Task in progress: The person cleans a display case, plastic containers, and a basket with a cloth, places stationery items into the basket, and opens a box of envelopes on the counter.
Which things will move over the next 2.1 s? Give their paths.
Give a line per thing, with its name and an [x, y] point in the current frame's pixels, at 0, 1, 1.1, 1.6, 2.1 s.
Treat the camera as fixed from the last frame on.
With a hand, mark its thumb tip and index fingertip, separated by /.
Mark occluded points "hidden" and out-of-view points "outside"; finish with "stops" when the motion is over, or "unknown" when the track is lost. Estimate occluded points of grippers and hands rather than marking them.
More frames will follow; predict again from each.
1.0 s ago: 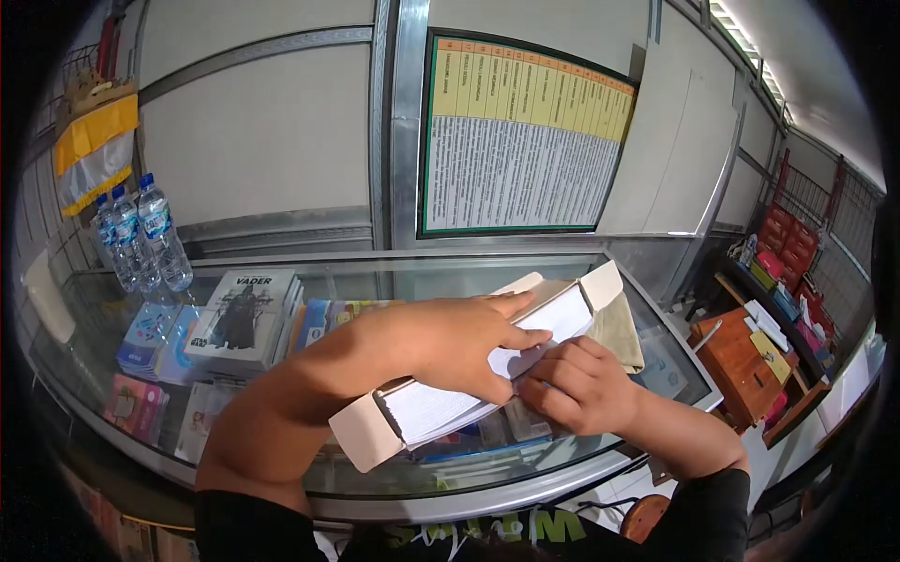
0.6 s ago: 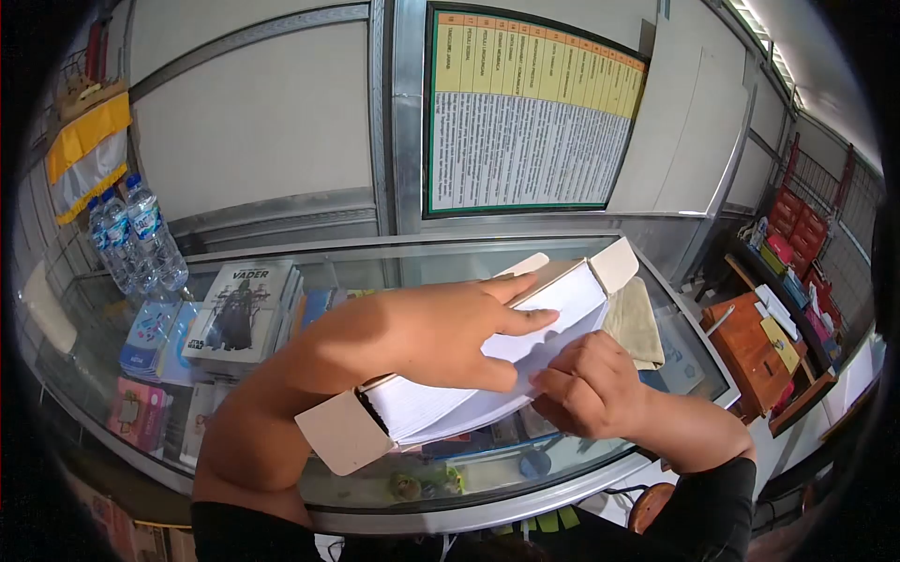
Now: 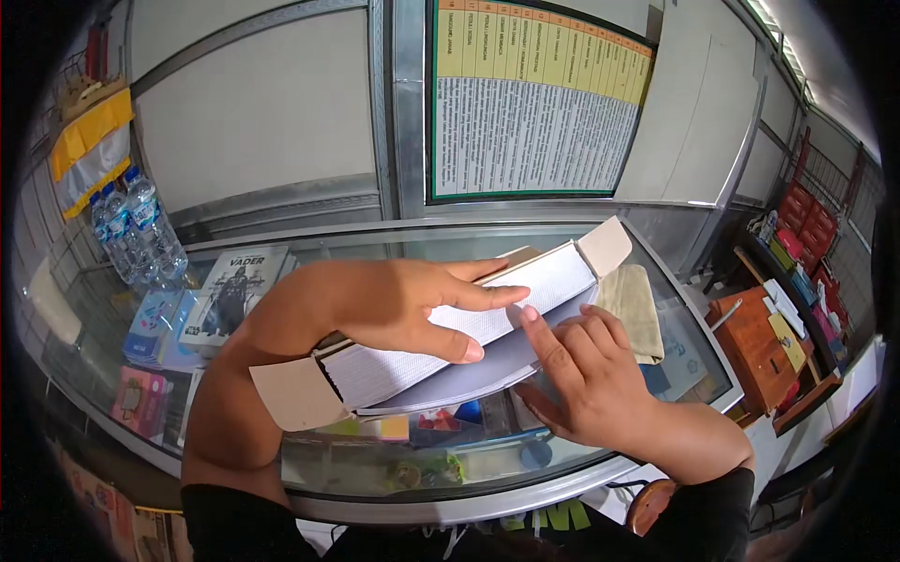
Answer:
right hand: [537, 388]/[532, 318] [548, 398]/[534, 347] [544, 400]/[536, 349] [534, 406]/[528, 346] [538, 406]/[531, 353]

